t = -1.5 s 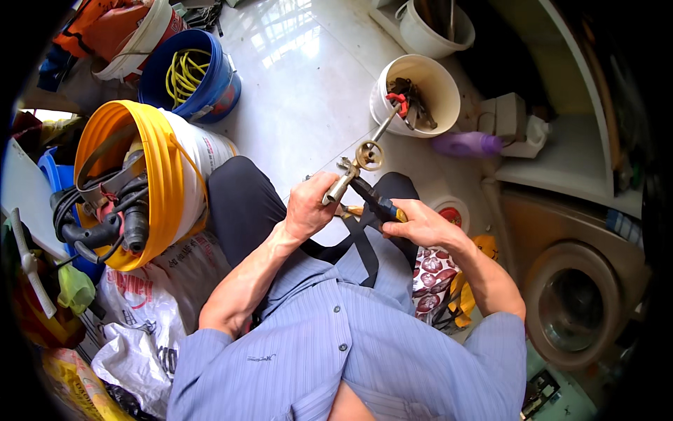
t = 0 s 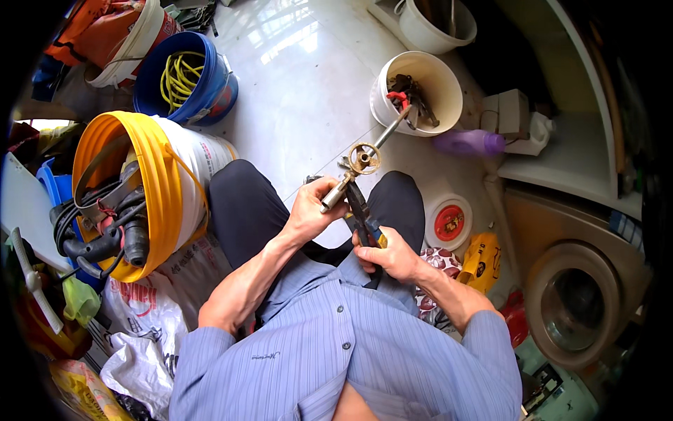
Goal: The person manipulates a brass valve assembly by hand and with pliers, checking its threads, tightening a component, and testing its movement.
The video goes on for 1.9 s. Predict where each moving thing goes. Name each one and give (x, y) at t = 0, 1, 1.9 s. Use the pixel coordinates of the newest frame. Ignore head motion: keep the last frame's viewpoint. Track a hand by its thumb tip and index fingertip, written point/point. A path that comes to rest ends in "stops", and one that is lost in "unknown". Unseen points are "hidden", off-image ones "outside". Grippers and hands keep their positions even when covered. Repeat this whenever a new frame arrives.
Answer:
brass valve assembly with handwheel and long tube: (350, 177) (307, 175) (323, 165)
pliers with blue and yellow handles: (364, 220) (317, 224) (317, 215)
left hand: (349, 203)/(346, 196) (284, 200)/(332, 207) (289, 184)/(319, 198)
right hand: (357, 251)/(358, 248) (314, 256)/(311, 255) (315, 254)/(306, 250)

